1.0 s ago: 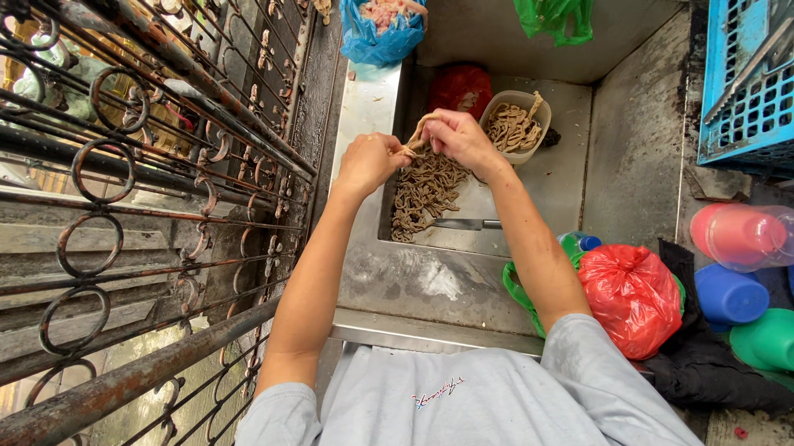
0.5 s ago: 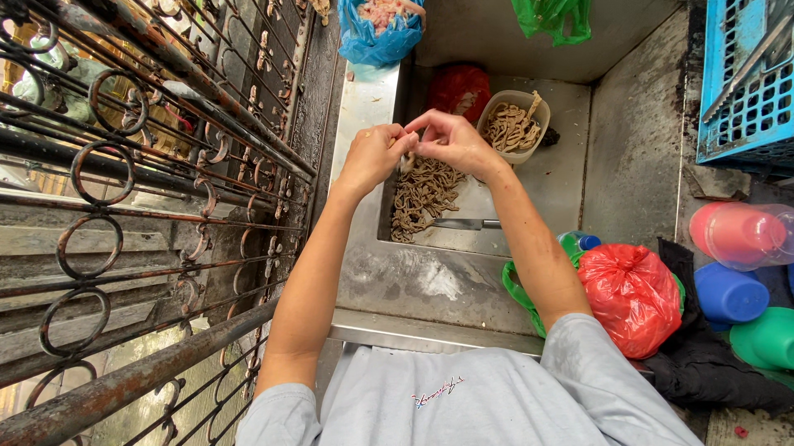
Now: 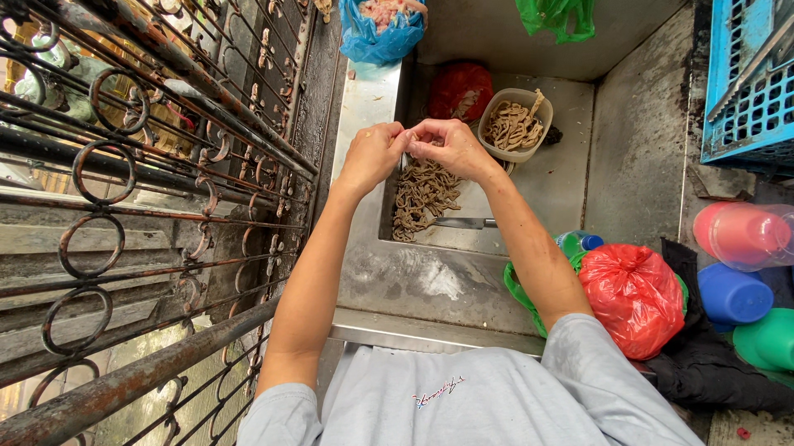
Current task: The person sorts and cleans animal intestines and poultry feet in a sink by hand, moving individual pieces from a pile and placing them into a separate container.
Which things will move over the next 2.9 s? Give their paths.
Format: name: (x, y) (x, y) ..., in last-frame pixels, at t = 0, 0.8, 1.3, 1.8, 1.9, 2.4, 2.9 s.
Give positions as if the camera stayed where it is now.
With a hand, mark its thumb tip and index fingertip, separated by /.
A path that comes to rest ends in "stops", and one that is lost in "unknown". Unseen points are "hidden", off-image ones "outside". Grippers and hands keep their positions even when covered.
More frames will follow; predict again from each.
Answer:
tan intestine strand: (404, 151) (412, 151) (404, 144) (405, 141) (395, 133) (384, 119) (398, 123)
left hand: (408, 133)/(406, 149) (411, 136)/(404, 153) (410, 102)/(413, 136) (393, 98)/(405, 111) (375, 93)/(393, 105) (361, 81)/(379, 94) (383, 97)/(388, 100)
right hand: (406, 150)/(404, 145) (410, 146)/(408, 143) (420, 140)/(419, 153) (425, 137)/(404, 138) (432, 136)/(409, 136) (532, 38)/(527, 30) outside

